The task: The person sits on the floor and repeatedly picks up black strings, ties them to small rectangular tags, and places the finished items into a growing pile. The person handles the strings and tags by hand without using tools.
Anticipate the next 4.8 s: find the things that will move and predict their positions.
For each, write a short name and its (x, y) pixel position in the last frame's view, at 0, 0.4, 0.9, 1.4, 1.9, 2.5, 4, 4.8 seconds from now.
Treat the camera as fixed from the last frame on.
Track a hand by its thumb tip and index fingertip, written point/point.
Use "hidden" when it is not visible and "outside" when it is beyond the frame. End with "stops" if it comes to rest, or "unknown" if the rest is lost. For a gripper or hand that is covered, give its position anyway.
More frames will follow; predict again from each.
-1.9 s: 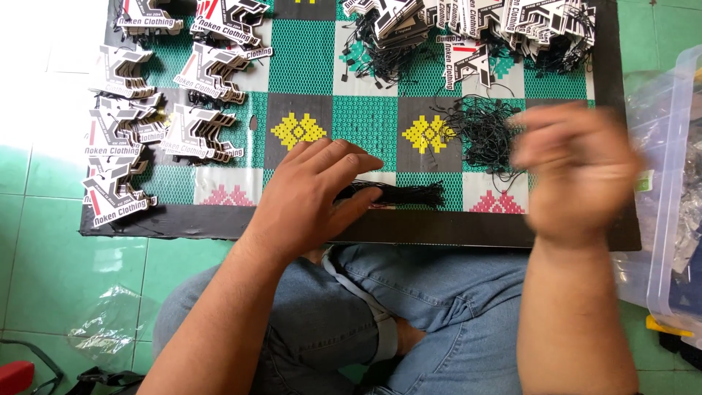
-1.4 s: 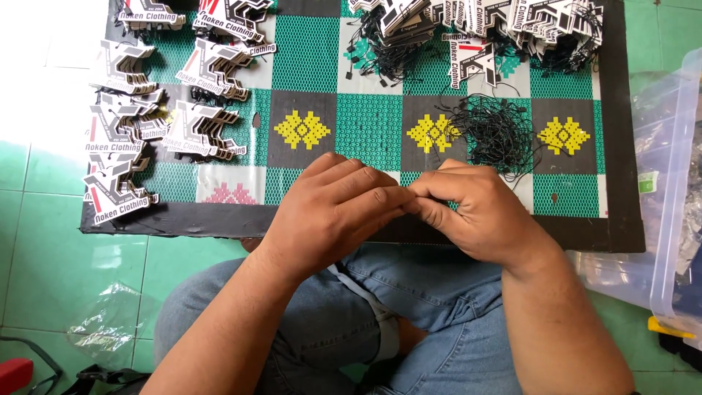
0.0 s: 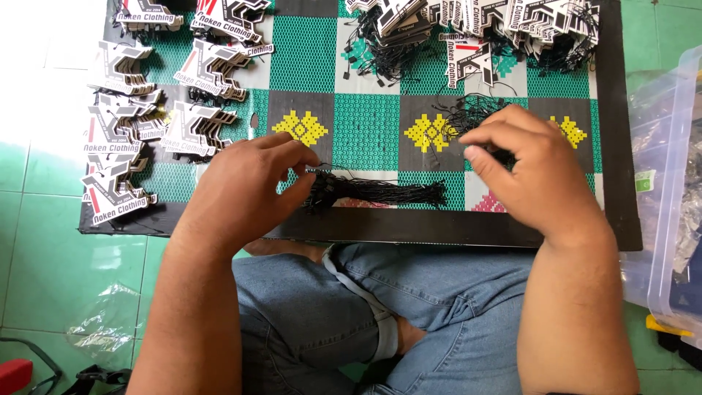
left hand: (307, 176)/(312, 167) (354, 189)/(356, 170) (345, 188)/(348, 185) (346, 184)/(342, 182) (356, 187)/(344, 181) (352, 181)/(338, 173) (354, 192)/(347, 163) (356, 189)/(339, 165)
right hand: (469, 148)/(465, 142) (489, 133)/(482, 129) (403, 195)/(394, 186) (405, 197)/(393, 185) (405, 197)/(393, 185) (404, 198)/(393, 186) (443, 186)/(413, 174) (449, 187)/(418, 187)

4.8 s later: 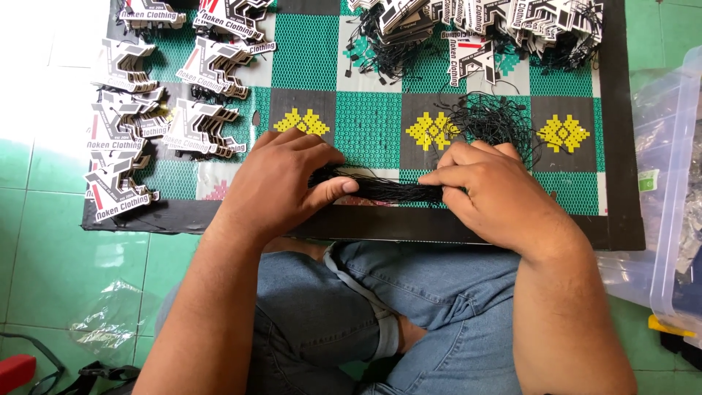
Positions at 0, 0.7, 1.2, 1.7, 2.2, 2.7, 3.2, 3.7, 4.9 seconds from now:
black tag string: hidden hidden hidden (457, 117) (413, 168) (402, 180) (386, 182) (373, 178) (371, 185)
left hand: (357, 187)/(341, 163) (359, 194)/(364, 178) (358, 176)/(363, 156) (358, 176)/(359, 161) (408, 194)/(411, 166) (402, 193)/(402, 186) (370, 186)/(367, 187) (316, 181)/(308, 180) (341, 182)/(328, 179)
right hand: (451, 186)/(419, 186) (416, 201)/(412, 189) (450, 150)/(446, 128) (461, 120)/(463, 121) (412, 172)/(414, 154) (404, 180)/(405, 163) (408, 181)/(400, 182) (429, 184)/(428, 186) (407, 194)/(400, 198)

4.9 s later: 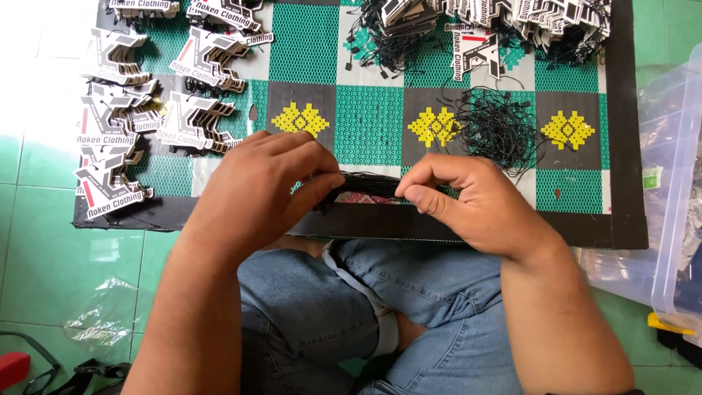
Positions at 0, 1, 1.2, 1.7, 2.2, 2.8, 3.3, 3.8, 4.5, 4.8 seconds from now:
black tag string: hidden hidden hidden hidden (495, 113) (509, 109) (432, 156) (392, 169) (379, 168) hidden
left hand: (341, 180)/(326, 176) (318, 178)/(305, 182) (317, 178)/(302, 173) (327, 171)/(315, 171) (341, 171)/(330, 168) (355, 178)/(349, 173) (379, 183)/(374, 163) (371, 174)/(364, 173) (327, 172)/(310, 172) (319, 171)/(305, 164)
right hand: (408, 192)/(401, 195) (428, 185)/(424, 186) (442, 178)/(434, 167) (491, 147)/(486, 126) (504, 109)/(506, 111) (521, 95)/(521, 104) (440, 144)/(443, 140) (412, 176)/(414, 163) (431, 177)/(427, 171) (439, 165)/(434, 157)

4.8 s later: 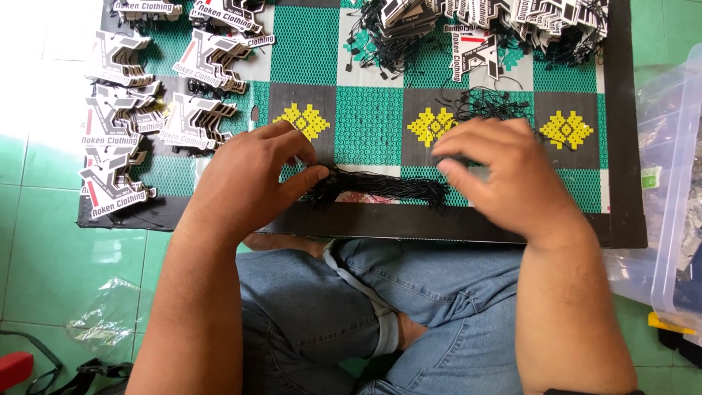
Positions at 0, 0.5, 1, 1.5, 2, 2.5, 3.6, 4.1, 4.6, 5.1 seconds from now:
black tag string: hidden hidden (449, 134) (482, 112) (478, 118) (397, 183) (408, 188) (392, 177) (385, 176) (367, 178)
left hand: (320, 171)/(307, 164) (329, 167)/(319, 164) (340, 171)/(330, 167) (351, 168)/(341, 164) (366, 171)/(357, 170) (404, 191)/(406, 179) (412, 191)/(407, 181) (374, 166)/(371, 165) (362, 168)/(355, 167) (316, 180)/(316, 182)
right hand: (439, 165)/(434, 157) (471, 135)/(467, 122) (451, 140)/(451, 134) (486, 103)/(497, 108) (498, 106)/(502, 86) (406, 185)/(408, 180) (392, 192)/(378, 154) (405, 189)/(400, 191) (420, 177)/(410, 186) (413, 184)/(410, 178)

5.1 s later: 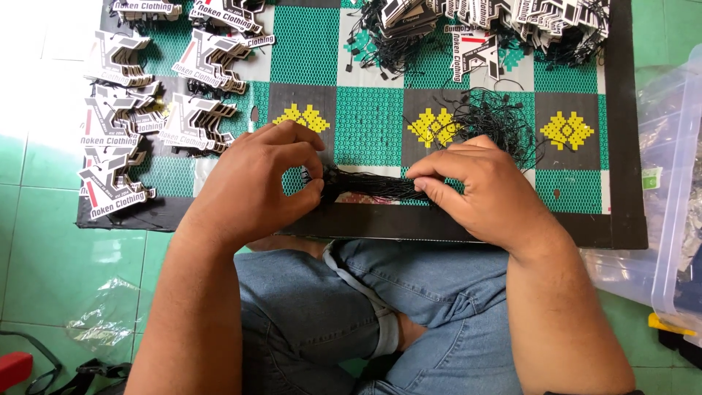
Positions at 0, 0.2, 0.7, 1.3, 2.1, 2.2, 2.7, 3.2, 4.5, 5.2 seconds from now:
black tag string: hidden hidden hidden hidden (448, 115) (443, 120) (417, 149) (414, 129) (403, 157) (359, 153)
left hand: (316, 180)/(317, 183) (314, 176)/(313, 177) (291, 168)/(291, 162) (309, 165)/(309, 158) (355, 163)/(352, 148) (376, 169)/(373, 139) (425, 176)/(415, 146) (406, 142)/(405, 138) (398, 163)/(398, 131) (365, 150)/(359, 150)
right hand: (414, 185)/(410, 178) (419, 180)/(415, 174) (431, 170)/(427, 156) (471, 134)/(469, 119) (454, 109)/(459, 116) (453, 119)/(454, 126) (422, 148)/(428, 147) (420, 142)/(427, 122) (402, 161)/(418, 139) (446, 130)/(444, 136)

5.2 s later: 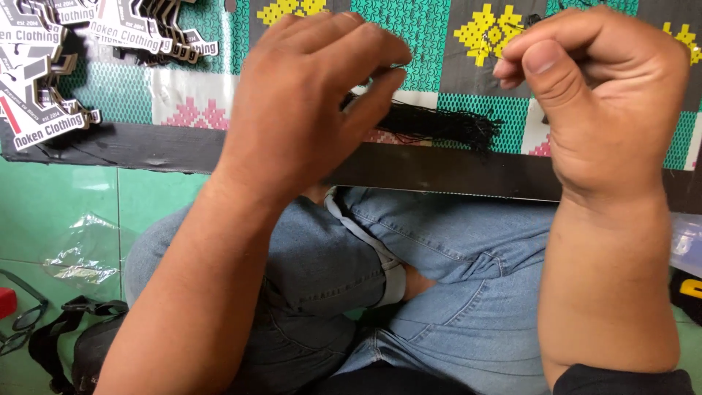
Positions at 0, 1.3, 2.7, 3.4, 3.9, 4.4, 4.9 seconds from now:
black tag string: (393, 68) (418, 104) hidden hidden hidden hidden hidden
black tag string: hidden hidden outside (441, 94) (399, 94) (381, 84) (381, 84)
left hand: (402, 64)/(394, 62) (355, 98)/(360, 88) (381, 79)/(378, 66) (433, 103)/(427, 85) (305, 91)/(309, 96) (310, 92)/(304, 69) (350, 82)/(374, 47)
right hand: (529, 36)/(514, 49) (482, 109)/(481, 114) outside (436, 92)/(445, 88) (488, 104)/(489, 107) (561, 52)/(555, 39) (446, 100)/(441, 75)

